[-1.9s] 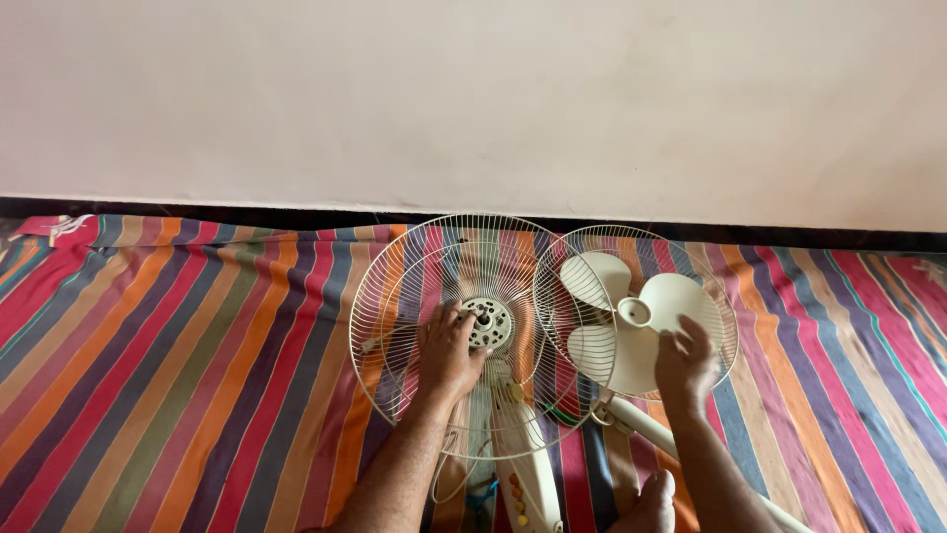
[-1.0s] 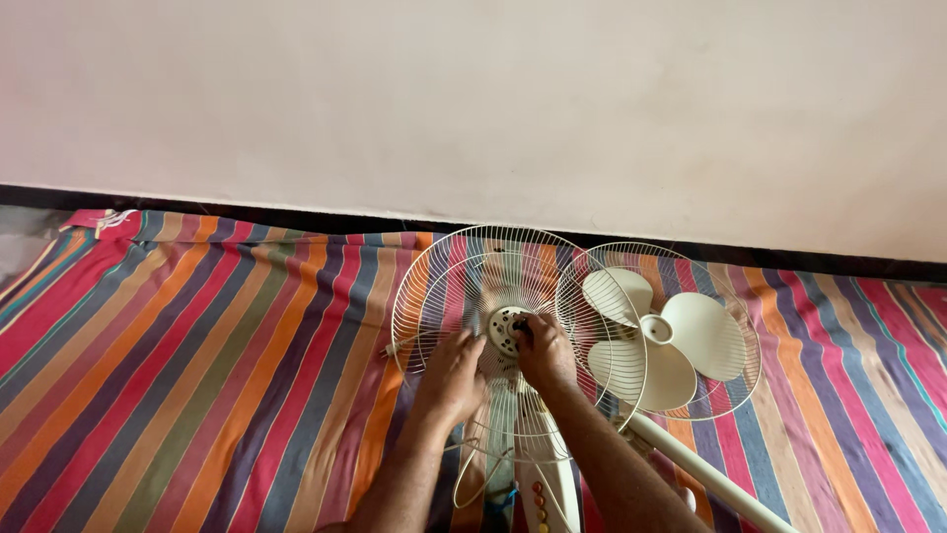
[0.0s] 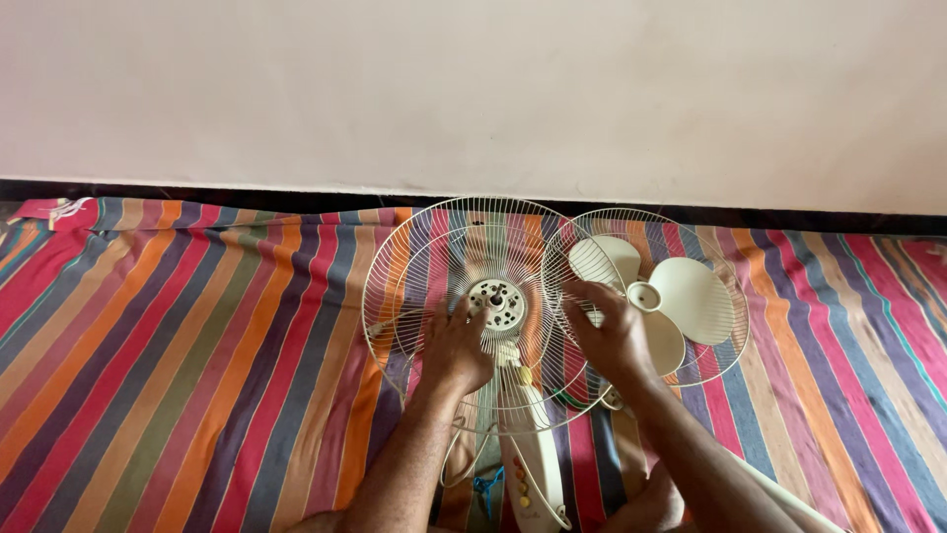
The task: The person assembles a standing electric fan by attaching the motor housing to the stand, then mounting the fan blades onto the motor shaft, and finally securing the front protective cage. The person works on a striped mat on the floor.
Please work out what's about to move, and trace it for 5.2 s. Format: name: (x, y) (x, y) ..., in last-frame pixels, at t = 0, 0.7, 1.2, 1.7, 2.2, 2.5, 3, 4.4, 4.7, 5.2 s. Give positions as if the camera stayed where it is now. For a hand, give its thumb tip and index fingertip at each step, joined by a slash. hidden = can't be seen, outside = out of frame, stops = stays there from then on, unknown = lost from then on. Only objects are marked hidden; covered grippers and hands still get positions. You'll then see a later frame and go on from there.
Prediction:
white plastic blade cap: hidden hidden hidden (628, 359) (624, 315) (533, 329) (494, 333) stops
white plastic ring nut: (626, 398) (626, 398) (626, 398) (626, 398) (626, 398) hidden hidden hidden hidden (598, 308)
left hand: (476, 354)/(482, 304) (489, 339)/(473, 309) (491, 339)/(475, 310) (493, 338)/(475, 310) (494, 338)/(477, 310) (484, 329)/(478, 308) (512, 352)/(500, 323) (512, 352)/(496, 328) stops
right hand: (568, 308)/(569, 290) (621, 355)/(623, 350) (595, 401)/(592, 391) (628, 372)/(623, 348) (638, 330)/(624, 301) (536, 339)/(531, 320) (502, 330)/(508, 318) (625, 415)/(625, 395) (609, 414)/(617, 377) (598, 324)/(604, 297)

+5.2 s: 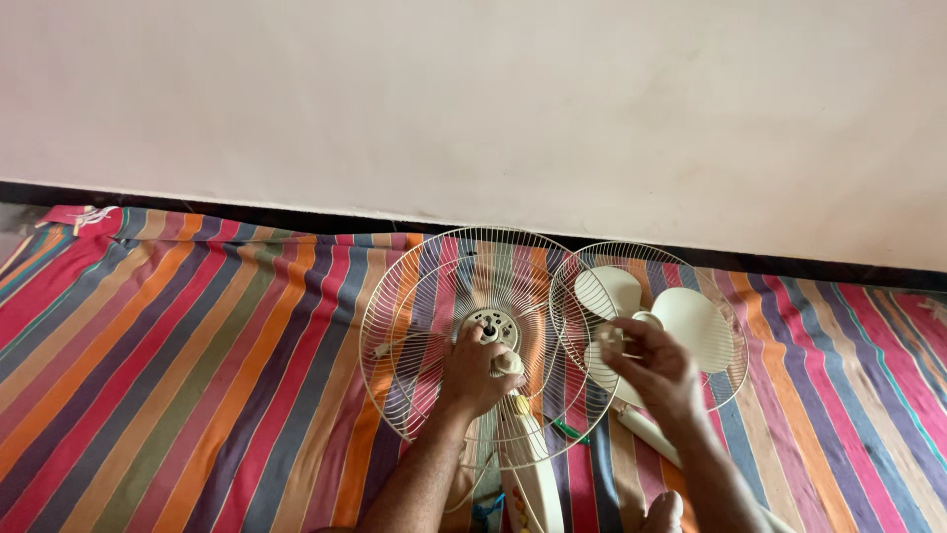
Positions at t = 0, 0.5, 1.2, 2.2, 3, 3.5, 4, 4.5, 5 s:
white plastic ring nut: (611, 339) (496, 319) (494, 324) (501, 329) stops
left hand: (523, 381)/(508, 359) (526, 382)/(511, 347) (529, 392)/(512, 353) (485, 350)/(473, 328) (476, 359)/(478, 331) (475, 354)/(477, 333) (469, 340)/(480, 331) (477, 347)/(484, 328) (489, 346)/(487, 324)
right hand: (608, 356)/(614, 330) (494, 332)/(502, 294) (494, 332)/(491, 304) (502, 341)/(504, 313) (513, 343)/(515, 320) (514, 340)/(510, 321) (516, 342)/(513, 322) (514, 340)/(513, 323) (518, 339)/(518, 330)

